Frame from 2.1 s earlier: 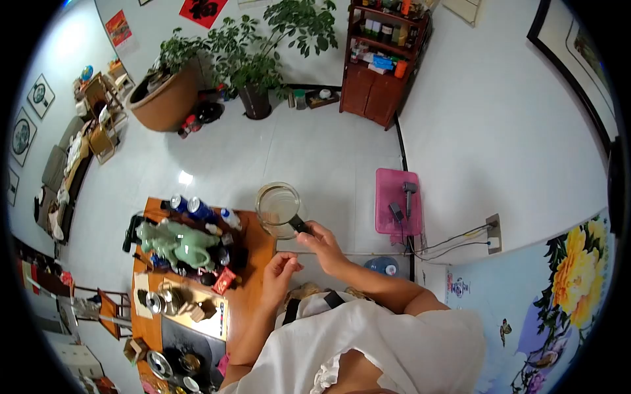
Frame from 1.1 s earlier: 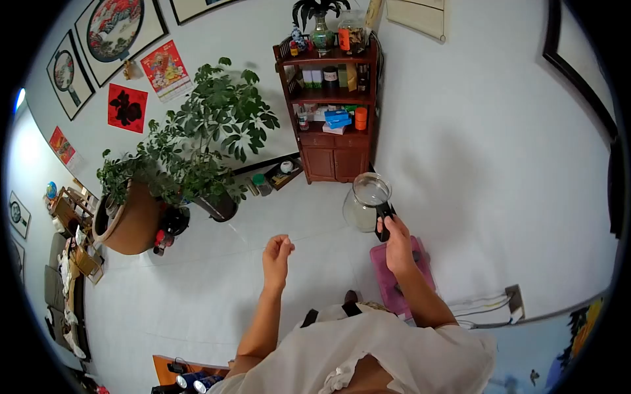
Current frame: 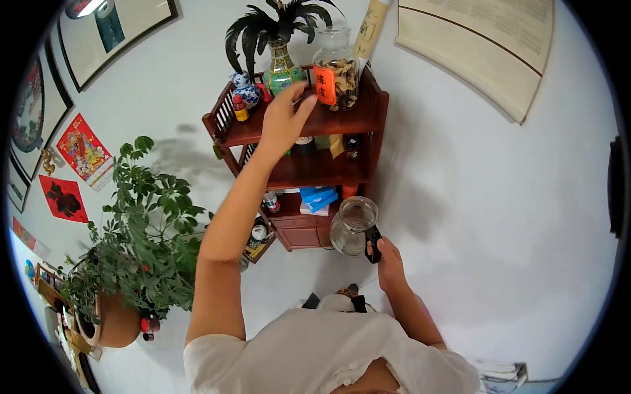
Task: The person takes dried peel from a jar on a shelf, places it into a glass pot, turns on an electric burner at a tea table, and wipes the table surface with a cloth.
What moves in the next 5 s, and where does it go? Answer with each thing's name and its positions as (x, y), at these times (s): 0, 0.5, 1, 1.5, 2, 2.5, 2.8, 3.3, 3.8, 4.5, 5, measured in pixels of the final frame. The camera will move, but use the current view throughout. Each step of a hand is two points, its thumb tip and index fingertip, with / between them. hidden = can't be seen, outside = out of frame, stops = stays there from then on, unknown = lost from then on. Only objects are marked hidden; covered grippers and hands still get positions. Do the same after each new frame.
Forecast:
glass pot with black handle: (354, 227) (347, 174) (335, 151) (326, 107) (301, 97) stops
clear glass jar lid: (333, 30) (337, 30) (341, 31) (342, 33) (341, 31) (340, 33) (340, 32) (339, 30) (337, 30) (335, 19) (270, 82)
left hand: (312, 100)/(303, 85) (351, 36)/(337, 18) (349, 37)/(344, 23) (349, 40)/(344, 24) (349, 38)/(342, 24) (352, 37)/(343, 25) (351, 38)/(344, 25) (347, 37)/(343, 25) (345, 35)/(340, 25) (342, 29)/(344, 11) (257, 67)/(263, 65)
right hand: (380, 241)/(371, 245) (369, 181)/(362, 186) (358, 157)/(352, 162) (351, 110)/(344, 117) (313, 87)/(311, 99) (315, 90)/(324, 98) (328, 57)/(353, 44) (321, 50)/(347, 38) (322, 50)/(346, 36) stops

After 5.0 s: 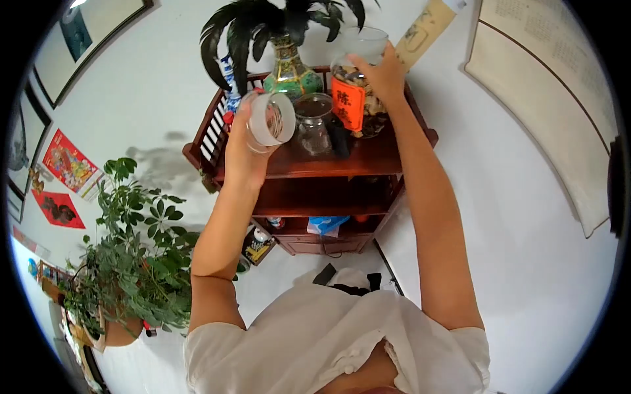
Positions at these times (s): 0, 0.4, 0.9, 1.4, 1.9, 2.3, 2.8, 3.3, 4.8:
glass pot with black handle: (315, 124) (315, 124) (314, 126) (324, 131) (366, 171) (384, 182) (394, 177) (392, 176) (345, 188)
clear glass jar lid: (270, 120) (256, 138) (259, 139) (261, 143) (269, 142) (269, 142) (269, 142) (269, 142) (260, 142)
piece of dried peel: hidden hidden hidden hidden hidden hidden hidden (363, 39) (354, 208)
left hand: (247, 103)/(259, 91) (234, 129)/(249, 126) (241, 126)/(245, 125) (252, 132)/(243, 132) (356, 42)/(352, 48) (363, 50)/(366, 51) (360, 67)/(362, 70) (364, 53)/(366, 52) (264, 149)/(251, 147)
right hand: (345, 60)/(379, 40) (354, 90)/(379, 72) (326, 133)/(342, 125) (341, 134)/(351, 132) (388, 182)/(394, 179) (403, 195)/(409, 193) (409, 191)/(413, 190) (407, 190)/(411, 188) (367, 194)/(372, 191)

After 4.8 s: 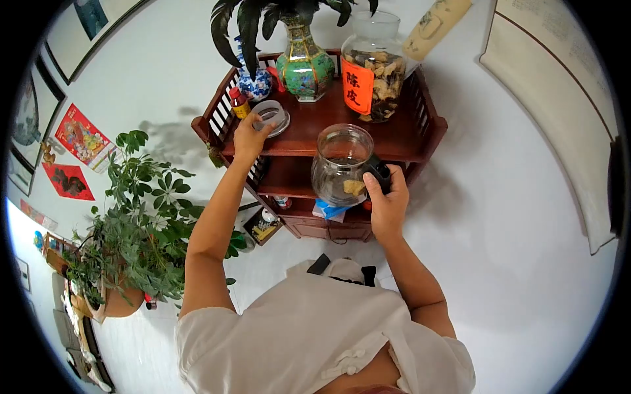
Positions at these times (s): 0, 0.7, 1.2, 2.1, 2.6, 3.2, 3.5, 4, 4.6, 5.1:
glass pot with black handle: (344, 165) (355, 127) (301, 106) (285, 104) (285, 104) (285, 104) (285, 104) (285, 104) (285, 104) (298, 100)
clear glass jar lid: (269, 118) (295, 154) (269, 179) (371, 129) (427, 31) outside outside (365, 14) (370, 11) (370, 11)
piece of dried peel: (353, 187) (361, 151) (312, 125) stops
left hand: (272, 125)/(259, 122) (271, 154)/(271, 156) (250, 187)/(246, 186) (359, 162)/(350, 125) (372, 55)/(348, 34) outside outside outside (307, 6)/outside (278, 176)/(291, 174)
right hand: (368, 175)/(374, 173) (375, 138)/(384, 138) (318, 106)/(327, 108) (420, 124)/(389, 95) (427, 10)/(440, 1) outside (351, 6)/outside (354, 27)/(356, 6) (354, 31)/(365, 18) (317, 107)/(329, 106)

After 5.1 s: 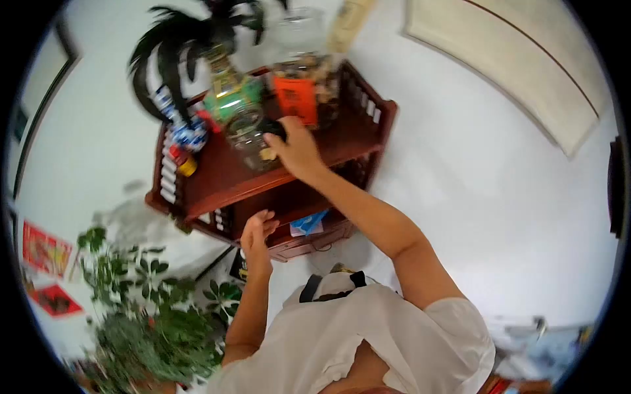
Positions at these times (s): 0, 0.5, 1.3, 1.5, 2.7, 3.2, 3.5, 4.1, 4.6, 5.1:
glass pot with black handle: (252, 138) (375, 212) outside outside hidden hidden hidden hidden hidden hidden
piece of dried peel: (267, 154) (361, 217) hidden hidden hidden hidden hidden hidden hidden hidden
left hand: (254, 219)/(265, 212) (326, 226)/(332, 230) (387, 365)/(385, 362) (390, 371)/(387, 365) (457, 391)/(455, 388) outside outside unknown
right hand: (267, 136)/(277, 130) (365, 217)/(376, 205) outside outside unknown

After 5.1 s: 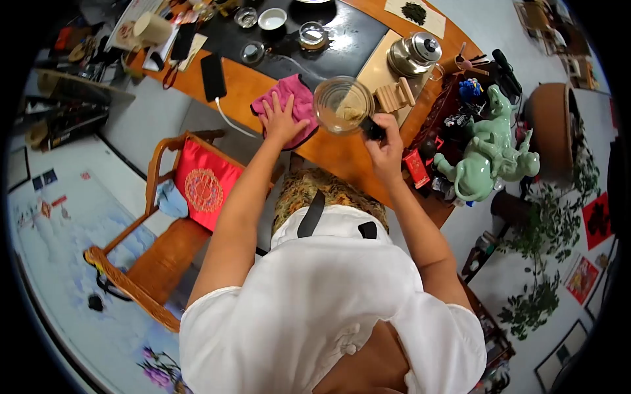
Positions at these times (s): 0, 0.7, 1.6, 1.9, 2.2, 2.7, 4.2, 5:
glass pot with black handle: (344, 105) (329, 66) (334, 61) stops
piece of dried peel: (352, 114) (330, 79) (335, 71) stops
pink and black cloth: (286, 110) (274, 108) (314, 110) (311, 117) (333, 140) (380, 161) (337, 152) (306, 130)
left hand: (307, 122)/(292, 94) (274, 127)/(286, 104) (305, 108)/(312, 99) (270, 108)/(273, 103) (275, 106)/(278, 104) (295, 122)/(298, 122) (322, 163)/(345, 160) (294, 121)/(306, 120)
right hand: (367, 139)/(374, 127) (332, 80)/(340, 79) (329, 102)/(346, 85) (286, 127)/(293, 98) (312, 151)/(318, 126) (367, 152)/(388, 143) (381, 152)/(389, 137) (365, 142)/(369, 119)

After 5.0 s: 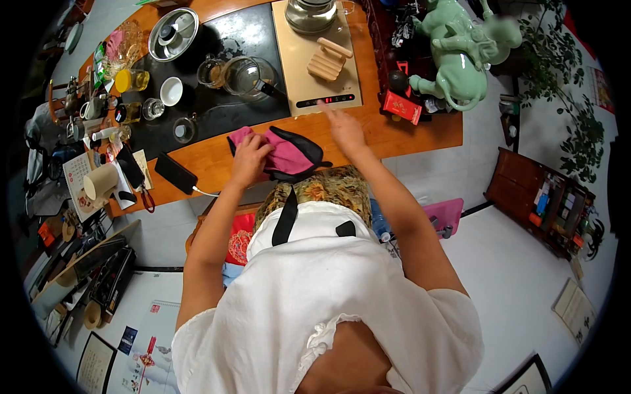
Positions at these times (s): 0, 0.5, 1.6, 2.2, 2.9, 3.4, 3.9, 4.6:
pink and black cloth: (279, 154) (253, 150) (233, 136) (223, 127) (239, 127) (235, 113) (216, 112) (197, 125)
small round pot lid with knob: (184, 129) (184, 129) (185, 129) (190, 116) (197, 112) (210, 83) (190, 102) (251, 73)
left hand: (263, 157)/(272, 147) (267, 162)/(253, 143) (179, 143)/(168, 139) (179, 124)/(171, 120) (189, 115)/(180, 111) (199, 89)/(189, 82) (175, 109)/(168, 100) (233, 81)/(229, 69)
right hand: (337, 121)/(323, 100) (313, 125)/(305, 105) (243, 171)/(223, 155) (244, 160)/(225, 150) (257, 162)/(237, 148) (239, 156)/(222, 141) (211, 151)/(196, 133) (205, 148)/(195, 135)

